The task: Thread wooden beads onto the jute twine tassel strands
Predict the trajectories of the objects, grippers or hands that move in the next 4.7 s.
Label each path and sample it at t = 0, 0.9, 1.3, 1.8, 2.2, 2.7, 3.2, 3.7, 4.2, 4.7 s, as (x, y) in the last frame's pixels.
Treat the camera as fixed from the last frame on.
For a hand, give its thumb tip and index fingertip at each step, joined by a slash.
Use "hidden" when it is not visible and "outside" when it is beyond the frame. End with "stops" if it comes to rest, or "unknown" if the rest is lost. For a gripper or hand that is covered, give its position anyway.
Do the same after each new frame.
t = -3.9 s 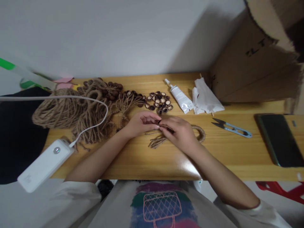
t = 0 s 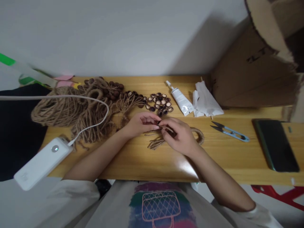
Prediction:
right hand: (165, 130)/(159, 128) (163, 130)/(159, 128) (163, 130)/(158, 129) (164, 130)/(160, 126) (164, 133)/(163, 124) (168, 129)/(162, 124) stops

